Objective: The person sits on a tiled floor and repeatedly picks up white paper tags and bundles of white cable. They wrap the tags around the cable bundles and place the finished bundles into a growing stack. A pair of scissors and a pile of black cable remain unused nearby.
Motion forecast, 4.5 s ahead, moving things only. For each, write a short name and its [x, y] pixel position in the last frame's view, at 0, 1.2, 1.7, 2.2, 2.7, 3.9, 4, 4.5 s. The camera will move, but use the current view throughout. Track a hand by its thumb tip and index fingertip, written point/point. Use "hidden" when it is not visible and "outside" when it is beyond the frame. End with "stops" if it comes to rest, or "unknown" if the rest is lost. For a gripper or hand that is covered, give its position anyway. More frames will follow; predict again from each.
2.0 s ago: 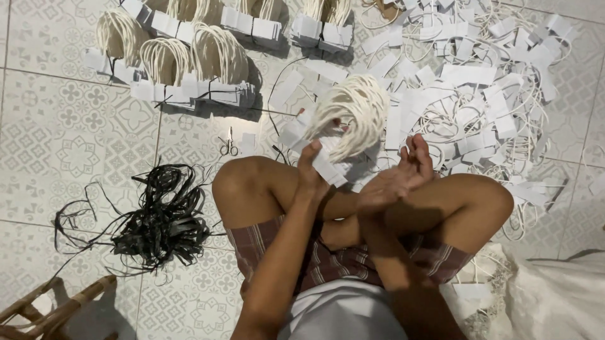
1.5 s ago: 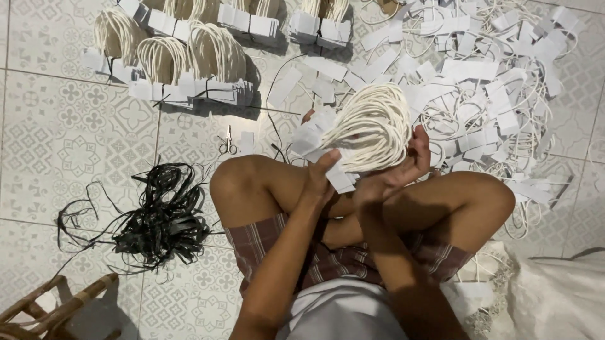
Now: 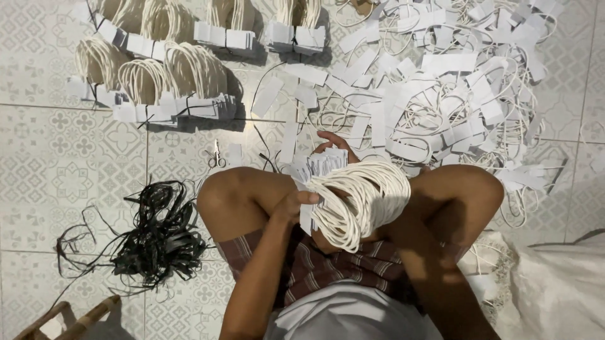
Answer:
untied bundle of white cord loops with paper tags: [350, 196] [338, 127] [310, 102] [308, 102] [294, 113] [299, 111] stops
small bunch of white cord loops with paper tags: hidden hidden hidden hidden [424, 116] [412, 111] [414, 104] [415, 113]
left hand: [316, 197]/[335, 187] [324, 121]/[329, 120] [286, 106]/[298, 115] [289, 98]/[302, 101] [277, 120]/[285, 110] [286, 113]/[286, 106] [291, 113]/[281, 106] [293, 115]/[278, 109]
right hand: [429, 259]/[362, 230] [371, 124]/[366, 111] [405, 106]/[401, 96] [418, 134]/[413, 131] [451, 122]/[446, 116] [415, 127]/[414, 123] [431, 126]/[425, 123] [421, 124]/[422, 123]

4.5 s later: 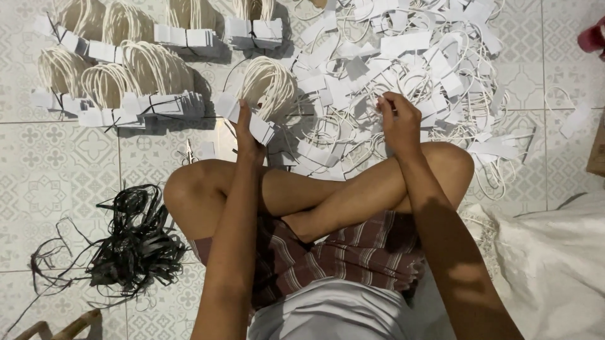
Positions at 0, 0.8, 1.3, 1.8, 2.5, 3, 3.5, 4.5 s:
small bunch of white cord loops with paper tags: [372, 89] [364, 95] [328, 146] [330, 141] [323, 121] [338, 147] [328, 160] [341, 140]
left hand: [248, 97]/[239, 98] [247, 94]/[254, 94] [235, 97]/[245, 93] [234, 95]/[246, 92] [234, 101]/[246, 96] [234, 104]/[250, 99] [234, 99]/[251, 94] [233, 97]/[250, 93]
right hand: [380, 98]/[381, 98] [390, 92]/[383, 97] [338, 127]/[336, 121] [317, 120]/[315, 120] [335, 97]/[332, 93] [338, 139]/[338, 131] [329, 132]/[323, 102] [350, 116]/[344, 112]

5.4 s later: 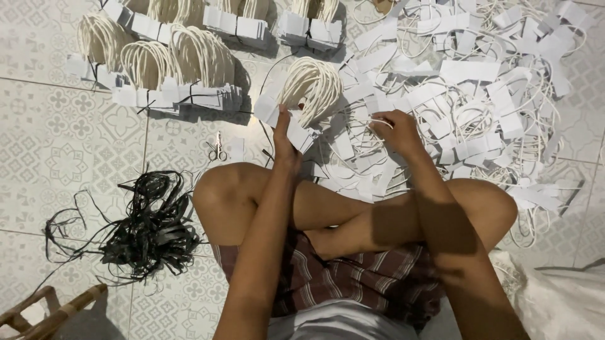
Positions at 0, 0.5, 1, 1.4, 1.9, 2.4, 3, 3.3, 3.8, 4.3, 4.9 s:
untied bundle of white cord loops with paper tags: [302, 99] [302, 103] [333, 127] [338, 142] [340, 135] [341, 130] [339, 126] [334, 123] [336, 124] [341, 134] [351, 133]
small bunch of white cord loops with paper tags: [359, 137] [379, 133] [407, 142] [330, 126] [327, 127] [329, 125] [326, 120] [319, 124] hidden hidden hidden
left hand: [282, 104]/[296, 100] [287, 109]/[294, 103] [325, 124]/[283, 117] [331, 140]/[303, 113] [337, 139]/[302, 113] [332, 130]/[304, 112] [316, 125]/[305, 110] [289, 123]/[310, 118] [311, 116]/[329, 122] [327, 118]/[300, 120] [332, 124]/[301, 122]
right hand: [373, 124]/[373, 116] [408, 128]/[405, 125] [439, 123]/[436, 119] [366, 118]/[362, 113] [309, 153]/[318, 124] [316, 150]/[320, 123] [317, 144]/[317, 119] [308, 151]/[308, 129] [313, 164]/[311, 133] [329, 189]/[314, 133] [339, 184]/[304, 125]

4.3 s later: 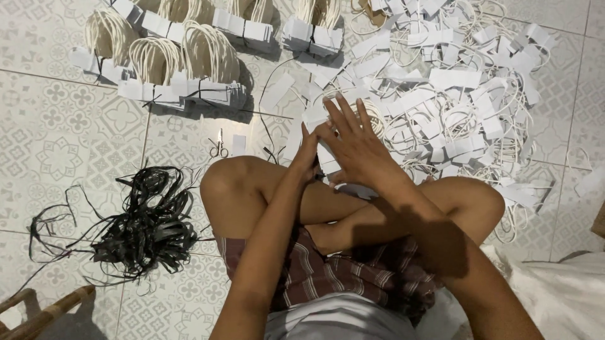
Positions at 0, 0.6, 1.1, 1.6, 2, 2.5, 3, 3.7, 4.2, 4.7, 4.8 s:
untied bundle of white cord loops with paper tags: [344, 130] [352, 131] [355, 134] [341, 116] [324, 115] [308, 99] [287, 89] [284, 84] [286, 94] stops
small bunch of white cord loops with paper tags: hidden hidden hidden hidden hidden hidden hidden [384, 113] [400, 104] [430, 104] [432, 99]
left hand: [334, 112]/[304, 117] [338, 118]/[304, 120] [350, 130]/[308, 123] [337, 142]/[329, 122] [307, 124]/[321, 129] [305, 101]/[277, 99] [283, 92]/[247, 95] [283, 86]/[257, 93] [285, 97]/[260, 104] stops
right hand: [331, 183]/[318, 129] [340, 180]/[308, 123] [340, 183]/[308, 121] [313, 145]/[330, 124] [301, 140]/[315, 129] [364, 121]/[367, 105] [360, 141]/[356, 133] [404, 119]/[397, 116] [429, 123]/[424, 118] [453, 121]/[444, 119] [447, 120]/[441, 117]

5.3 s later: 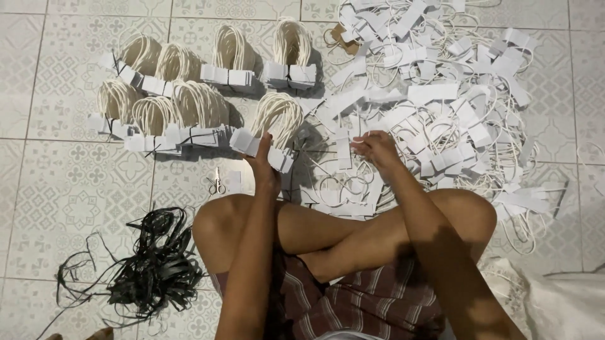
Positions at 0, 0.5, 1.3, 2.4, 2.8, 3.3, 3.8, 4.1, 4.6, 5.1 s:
untied bundle of white cord loops with paper tags: [272, 129] [275, 129] [299, 152] [323, 172] [324, 168] [324, 167] stops
small bunch of white cord loops with paper tags: [348, 113] [347, 113] [382, 145] [316, 186] [319, 187] [327, 169] [321, 165] [318, 168] hidden hidden
left hand: [271, 132]/[247, 139] [275, 130]/[254, 131] [294, 159]/[268, 155] [326, 178]/[290, 168] [322, 173]/[290, 163] [322, 174]/[296, 163] [292, 167]/[289, 163] [298, 164]/[291, 169] [283, 165]/[289, 166] [282, 168]/[304, 169]
right hand: [365, 135]/[366, 134] [352, 140]/[361, 136] [423, 133]/[417, 132] [321, 213]/[315, 195] [312, 201]/[311, 183] [319, 182]/[319, 167] [310, 178]/[312, 165] [310, 179]/[313, 165] [303, 188]/[305, 168] [308, 190]/[304, 172]

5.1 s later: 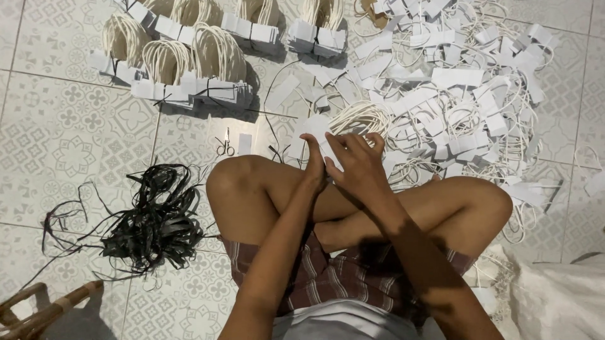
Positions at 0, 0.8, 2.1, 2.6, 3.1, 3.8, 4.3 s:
untied bundle of white cord loops with paper tags: [346, 130] [352, 136] [345, 133] [325, 119] [345, 124] [366, 155] [361, 149]
left hand: [301, 132]/[319, 137] [301, 130]/[335, 131] [311, 140]/[326, 135] [315, 127]/[324, 131] [337, 135]/[334, 122] [371, 158]/[341, 123] [350, 145]/[333, 121]
right hand: [328, 156]/[326, 137] [343, 197]/[320, 140] [370, 156]/[394, 108] [394, 158]/[413, 140] [351, 123]/[388, 110] [384, 145]/[370, 141] [328, 146]/[341, 105]

